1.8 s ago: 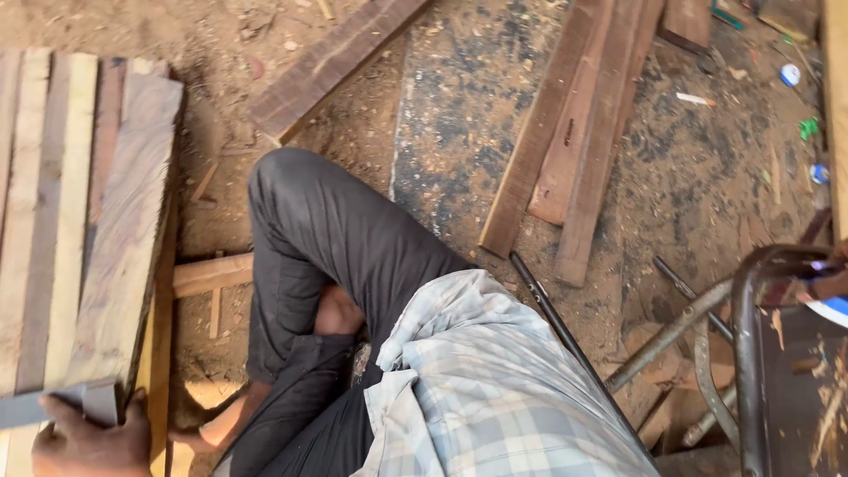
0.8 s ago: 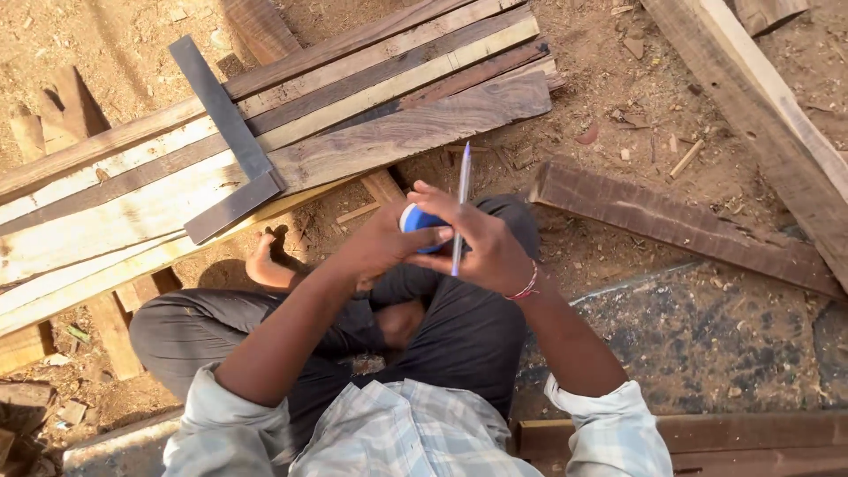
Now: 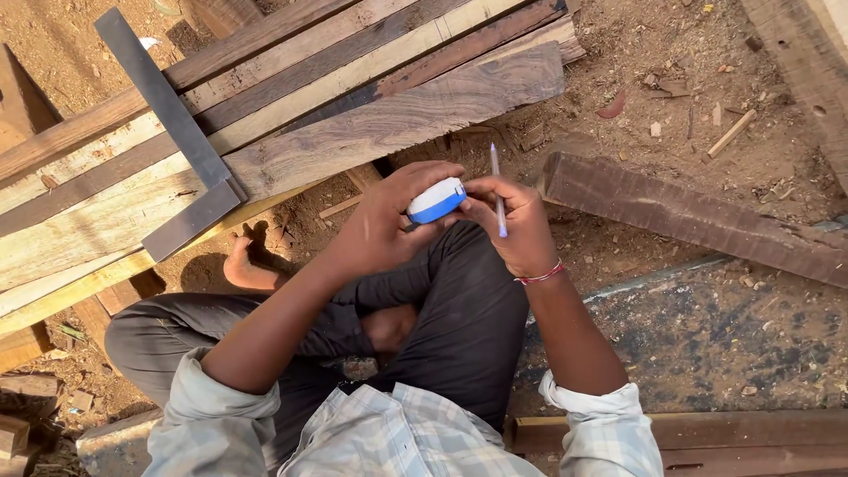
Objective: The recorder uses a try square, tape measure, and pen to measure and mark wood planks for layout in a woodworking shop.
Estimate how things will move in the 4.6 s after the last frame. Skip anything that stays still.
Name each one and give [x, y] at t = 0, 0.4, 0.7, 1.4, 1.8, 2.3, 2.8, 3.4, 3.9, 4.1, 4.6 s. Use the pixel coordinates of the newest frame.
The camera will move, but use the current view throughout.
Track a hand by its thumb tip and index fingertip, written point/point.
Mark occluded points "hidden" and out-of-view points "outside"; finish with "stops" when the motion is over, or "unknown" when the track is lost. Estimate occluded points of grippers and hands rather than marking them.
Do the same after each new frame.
metal try square: [186, 135] [186, 135] [186, 135] [186, 135] [186, 135] [186, 135] [186, 135] [186, 135] [193, 143] [189, 136] outside
blue and white tape measure: [436, 201] [422, 187] [425, 154] [364, 128] [370, 130] [370, 127] [374, 126] [470, 218] [456, 170] stops
ballpoint pen: [498, 191] [503, 175] [554, 113] [587, 27] [581, 24] [579, 21] [579, 26] [506, 239] [594, 247] [568, 192] [120, 211]
wide two-tone wooden plank: [192, 192] [192, 192] [192, 192] [192, 192] [192, 192] [192, 192] [192, 192] [192, 192] [192, 192] [192, 192] [162, 222]
left hand: [453, 233]/[457, 172] [433, 175]/[433, 150] [428, 173]/[416, 135] [350, 126]/[351, 81] [355, 134]/[353, 80] [353, 138]/[352, 79] [353, 146]/[360, 84] [370, 280]/[321, 215] [217, 262]/[180, 223] [205, 257]/[178, 225] [121, 380]/[62, 389]
right hand: [466, 201]/[462, 186] [453, 201]/[458, 179] [518, 119]/[514, 106] [552, 33]/[552, 17] [546, 29]/[545, 14] [546, 26]/[544, 12] [537, 27]/[538, 14] [462, 265]/[478, 207] [555, 260]/[562, 236] [507, 204]/[523, 179] [177, 272]/[113, 232]

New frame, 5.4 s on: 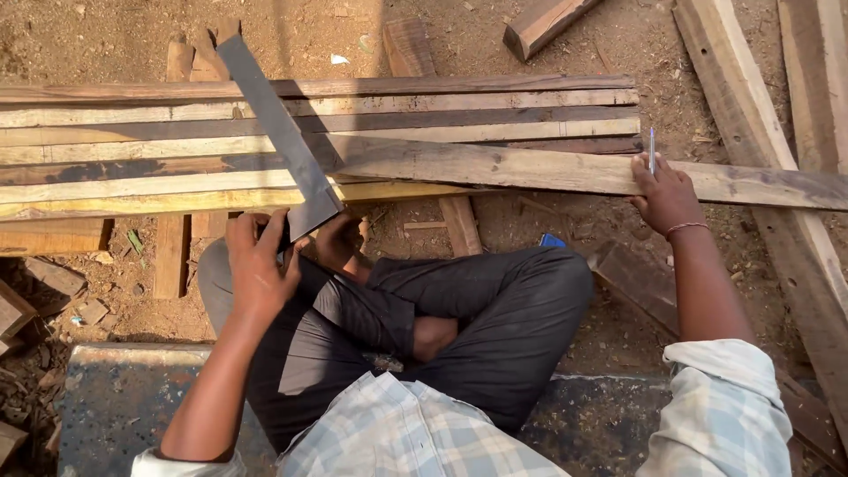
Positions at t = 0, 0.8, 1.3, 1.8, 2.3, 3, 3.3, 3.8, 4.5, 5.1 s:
metal try square: [292, 148] [384, 120] [402, 132] [401, 135] [403, 135] [404, 126] stops
ballpoint pen: [652, 152] [476, 108] [478, 107] [480, 111] [480, 111] [483, 116] [432, 131] [427, 131] [473, 136] [484, 123]
wide two-tone wooden plank: [649, 176] [617, 152] [597, 157] [587, 162] [586, 162] [590, 154] [598, 155] [603, 153] [603, 147] [593, 146]
left hand: [297, 244]/[281, 208] [352, 186]/[370, 160] [351, 180]/[380, 160] [353, 178]/[381, 158] [355, 181]/[383, 158] [354, 191]/[378, 168] [352, 183]/[383, 163] [359, 188]/[384, 168] [366, 178]/[384, 157] [368, 179]/[386, 156]
right hand: [631, 202]/[634, 158] [435, 177]/[454, 115] [435, 173]/[456, 114] [439, 173]/[460, 114] [438, 174]/[459, 113] [459, 129]/[469, 97] [431, 120]/[430, 113] [419, 123]/[419, 119] [466, 126]/[469, 125] [466, 108]/[467, 109]

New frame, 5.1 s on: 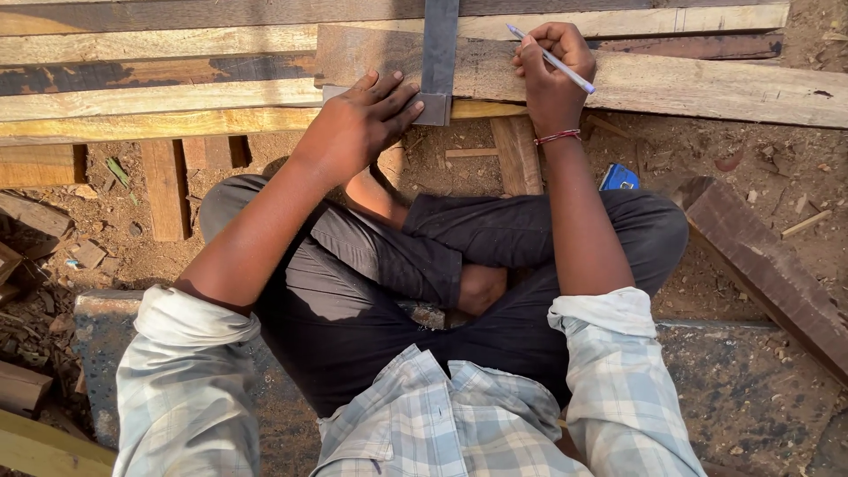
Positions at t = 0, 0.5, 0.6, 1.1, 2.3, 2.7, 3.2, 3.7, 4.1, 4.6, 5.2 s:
metal try square: [439, 46] [437, 48] [439, 50] [438, 50] [132, 72] [132, 72] [132, 72] [132, 72] [132, 72] [132, 72] [119, 108]
ballpoint pen: [551, 60] [492, 67] [489, 75] [514, 122] [696, 175] [713, 194] [790, 258] outside outside [337, 195] outside
wide two-tone wooden plank: [669, 83] [665, 92] [668, 95] [666, 95] [747, 152] [765, 173] [744, 163] outside hidden hidden hidden
long brown wooden plank: outside outside outside outside outside outside outside outside outside outside [231, 22]
left hand: [396, 134]/[421, 104] [389, 134]/[417, 106] [387, 133]/[417, 106] [388, 135]/[417, 105] [399, 160]/[396, 65] [399, 218]/[371, 158] [290, 351]/[210, 317] outside outside [46, 242]/outside [109, 231]/[93, 215]
right hand: [529, 36]/[529, 38] [477, 55]/[472, 48] [474, 61]/[470, 54] [492, 115]/[493, 98] [713, 151]/[715, 169] [752, 160]/[708, 170] outside unknown

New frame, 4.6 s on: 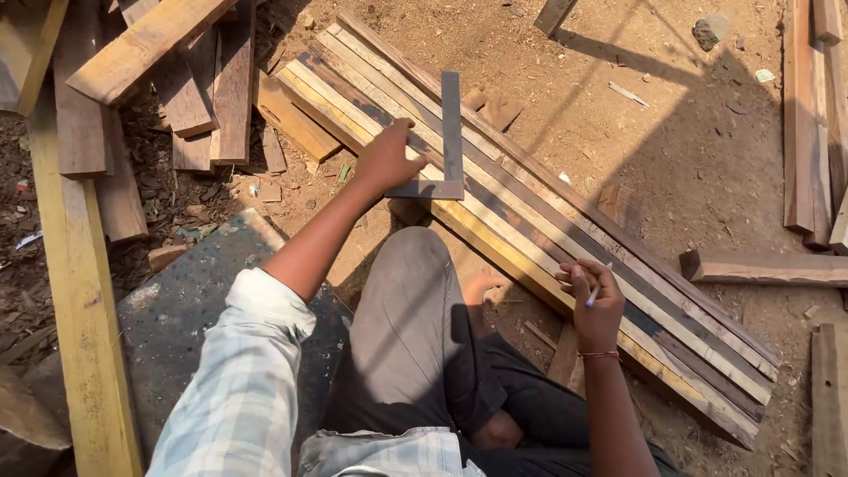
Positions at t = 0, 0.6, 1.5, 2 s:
metal try square: [452, 146] [444, 139] [508, 128] [536, 138]
ballpoint pen: [598, 288] [609, 175] [596, 186] [563, 218]
long brown wooden plank: [541, 172] [550, 161] [544, 168] [509, 180]
left hand: [420, 161]/[406, 125] [428, 183]/[434, 171] [481, 212]/[484, 173] [488, 201]/[504, 176]
right hand: [577, 267]/[576, 260] [575, 180]/[592, 169] [551, 196]/[581, 179] [514, 229]/[556, 203]

